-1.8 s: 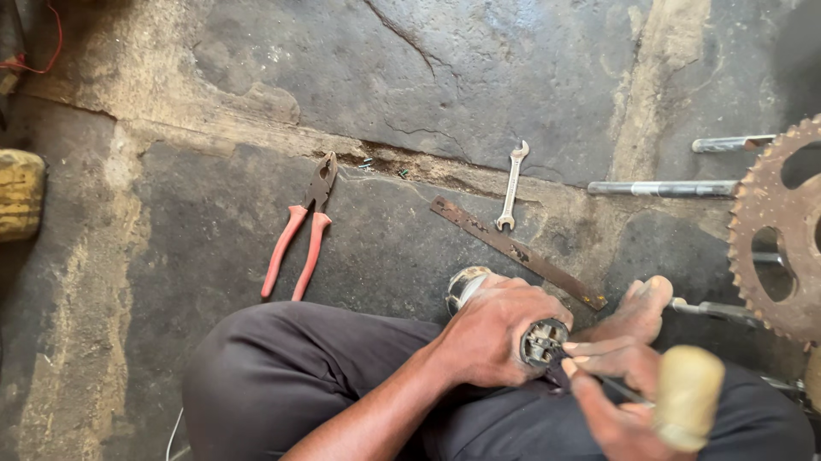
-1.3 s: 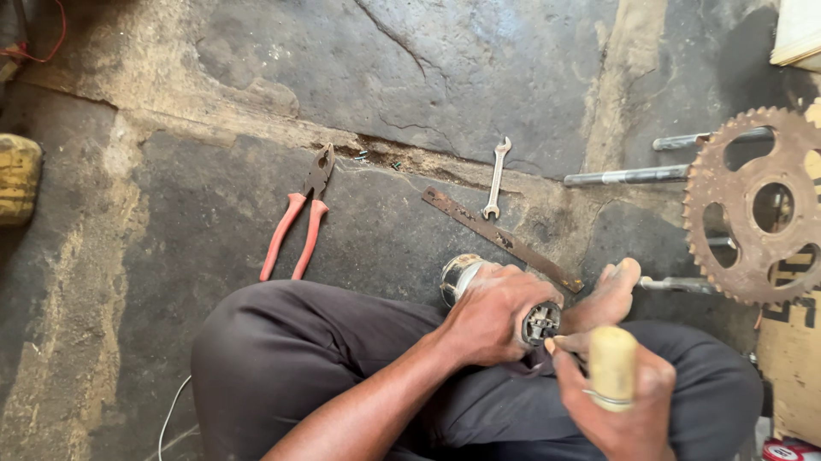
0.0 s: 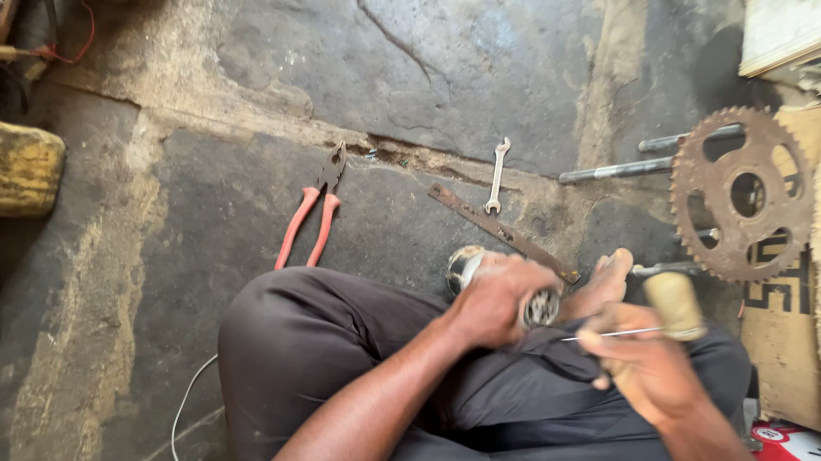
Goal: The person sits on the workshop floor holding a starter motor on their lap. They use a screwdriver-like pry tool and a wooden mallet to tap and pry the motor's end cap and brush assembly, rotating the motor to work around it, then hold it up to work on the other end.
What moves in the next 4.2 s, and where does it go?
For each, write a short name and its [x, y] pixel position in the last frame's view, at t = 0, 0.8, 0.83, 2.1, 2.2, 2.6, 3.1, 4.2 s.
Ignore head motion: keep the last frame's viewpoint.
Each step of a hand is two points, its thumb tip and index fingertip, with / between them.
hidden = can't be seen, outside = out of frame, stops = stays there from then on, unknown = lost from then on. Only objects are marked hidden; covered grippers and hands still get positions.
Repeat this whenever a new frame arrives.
red and black cylindrical motor: [532, 303] [532, 309] [533, 310] [538, 312] [538, 314] [542, 325] [541, 312] [533, 309]
screwdriver with pale yellow handle: [667, 323] [599, 382] [601, 382] [671, 406] [652, 397] [626, 392] [611, 392] [662, 389]
left hand: [539, 314]/[560, 286] [542, 322]/[557, 291] [542, 322]/[558, 293] [544, 324]/[563, 290] [542, 326]/[563, 292] [547, 341]/[563, 307] [541, 334]/[562, 294] [552, 325]/[559, 290]
right hand: [592, 332]/[592, 330] [575, 361]/[586, 358] [575, 358]/[587, 356] [585, 365]/[595, 359] [572, 358]/[584, 355] [563, 359]/[573, 353] [565, 348]/[574, 348] [583, 359]/[598, 357]

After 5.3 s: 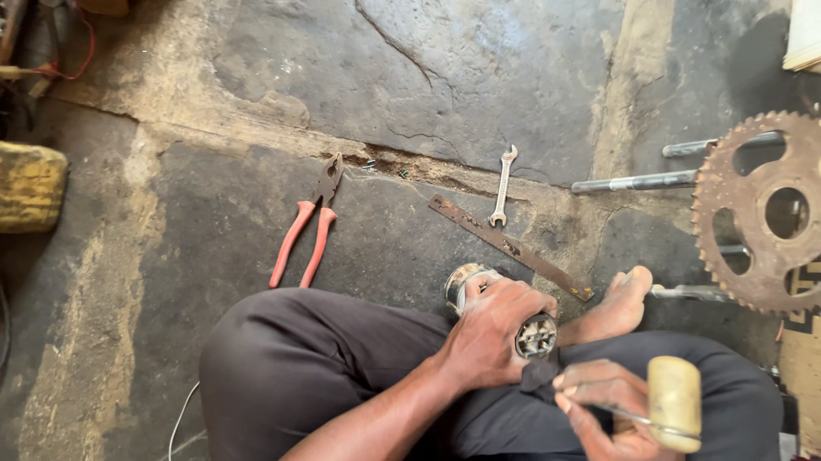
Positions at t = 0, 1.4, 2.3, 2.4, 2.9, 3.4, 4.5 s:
red and black cylindrical motor: [527, 332] [532, 342] [526, 333] [528, 335] [522, 319] [521, 311] [526, 316]
screwdriver with pale yellow handle: [663, 419] [622, 454] [611, 378] [622, 372] [599, 377] [663, 378] [657, 357]
dark cloth rag: [541, 375] [552, 357] [542, 351] [543, 350] [541, 343] stops
left hand: [552, 366]/[549, 311] [544, 359]/[558, 320] [532, 354]/[553, 313] [536, 356]/[554, 318] [536, 339]/[553, 297] [539, 342]/[549, 294] [545, 335]/[553, 304]
right hand: [565, 399]/[576, 398] [576, 360]/[585, 358] [559, 338]/[574, 333] [554, 338]/[568, 333] [558, 333]/[572, 328] [588, 348]/[595, 294] [565, 330]/[567, 313]

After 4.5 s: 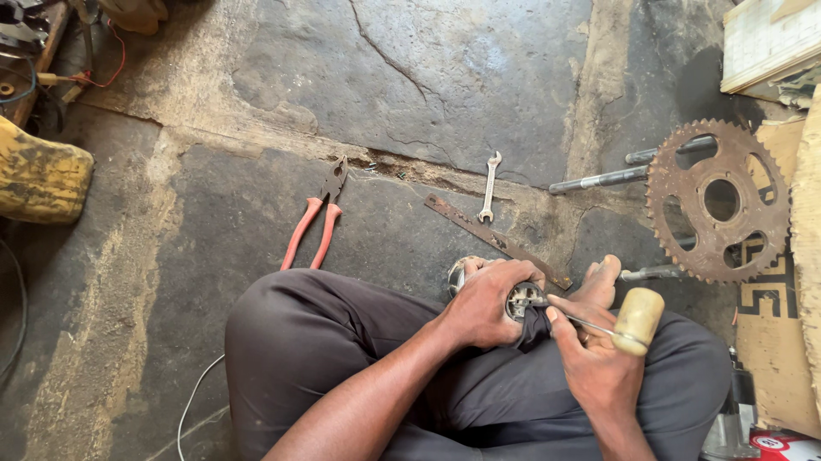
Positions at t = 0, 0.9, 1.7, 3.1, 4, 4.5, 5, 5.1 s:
red and black cylindrical motor: [516, 300] [515, 306] [502, 299] [513, 264] [516, 278] stops
screwdriver with pale yellow handle: [630, 330] [551, 362] [669, 345] [586, 247] [582, 283] [638, 295] [636, 309] [636, 309]
dark cloth rag: [534, 325] [533, 312] [557, 365] [525, 289] [533, 281] stops
left hand: [532, 316]/[539, 287] [537, 326]/[540, 290] [519, 326]/[520, 290] [522, 281]/[515, 258] [532, 299]/[528, 265] stops
right hand: [551, 312]/[552, 298] [539, 318]/[542, 307] [608, 363]/[604, 356] [548, 271]/[549, 260] [562, 277]/[549, 261] [568, 289]/[577, 288] stops

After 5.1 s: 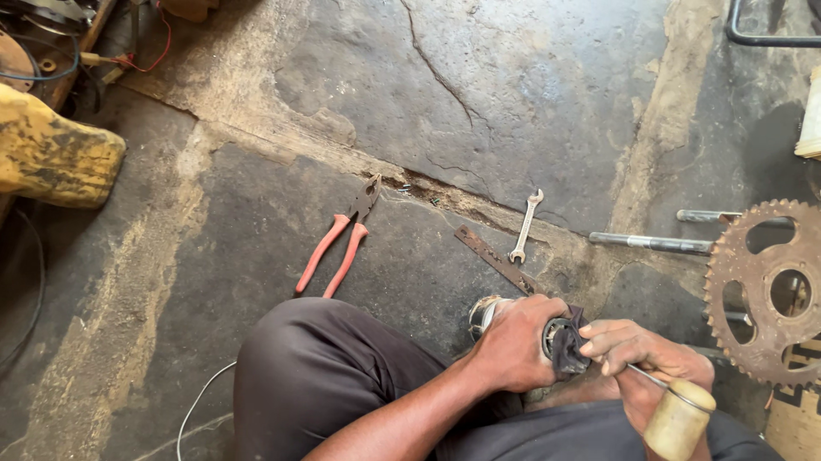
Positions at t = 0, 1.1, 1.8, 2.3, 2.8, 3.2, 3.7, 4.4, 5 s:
red and black cylindrical motor: [548, 337] [545, 342] [539, 340] [535, 342] [532, 344] [530, 352] [539, 344] [537, 353] [538, 319]
screwdriver with pale yellow handle: [679, 405] [653, 361] [645, 349] [640, 354] [625, 373] [625, 361] [724, 361] [725, 378] [656, 302]
dark cloth rag: [570, 344] [563, 347] [563, 347] [557, 348] [557, 356] [556, 361] [585, 356] [590, 346] [593, 339]
left hand: [564, 367]/[565, 323] [557, 372]/[568, 328] [553, 373]/[560, 332] [554, 372]/[564, 330] [542, 372]/[561, 333] [540, 377]/[560, 337] [549, 376]/[556, 332] [545, 389]/[553, 345] [571, 354]/[546, 307]
right hand: [599, 359]/[611, 366] [585, 347]/[583, 341] [578, 343]/[579, 338] [577, 347]/[581, 342] [567, 356]/[569, 352] [563, 349]/[570, 347] [614, 374]/[636, 388] [626, 378]/[634, 364] [598, 319]/[595, 300]

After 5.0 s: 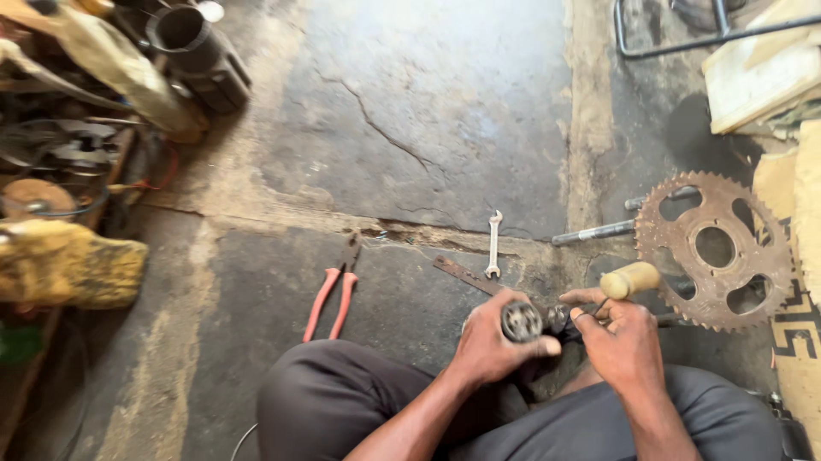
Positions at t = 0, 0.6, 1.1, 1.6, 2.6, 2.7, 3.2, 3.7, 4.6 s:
red and black cylindrical motor: [521, 324] [465, 295] [453, 346] [469, 341] [452, 307] [453, 311] [468, 335] [504, 321] [502, 322]
screwdriver with pale yellow handle: [620, 286] [545, 293] [600, 286] [678, 275] [561, 290] [558, 292] [541, 290] [601, 299] [558, 344]
dark cloth rag: [564, 328] [525, 352] [530, 355] [537, 360] stops
left hand: [555, 349]/[526, 313] [391, 235]/[423, 234] [371, 296]/[439, 257] [429, 288]/[467, 280] [444, 275]/[436, 278] [445, 288]/[434, 290] [470, 343]/[469, 350] [517, 355]/[523, 338] [533, 349]/[531, 338]
right hand: [576, 313]/[569, 297] [550, 325]/[546, 308] [552, 311]/[562, 305] [661, 276]/[619, 261] [518, 299]/[513, 297] [516, 304]/[512, 302] [508, 310]/[507, 307] [553, 300]/[545, 291] [528, 325]/[529, 310]

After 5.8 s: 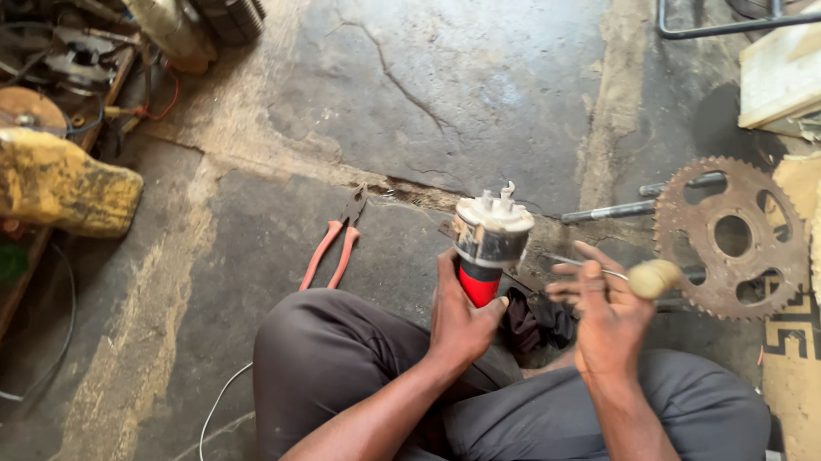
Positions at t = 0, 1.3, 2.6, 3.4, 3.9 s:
red and black cylindrical motor: [485, 257] [464, 296] [481, 303] [479, 306] [500, 324]
screwdriver with pale yellow handle: [635, 278] [556, 341] [541, 328] [556, 309] [583, 327]
left hand: [502, 298]/[462, 247] [433, 246]/[470, 269] [455, 250]/[490, 280] [453, 255]/[486, 288] [467, 266]/[526, 313]
right hand: [587, 263]/[577, 247] [526, 340]/[518, 296] [519, 330]/[527, 340] [528, 329]/[515, 301] [527, 304]/[530, 294]

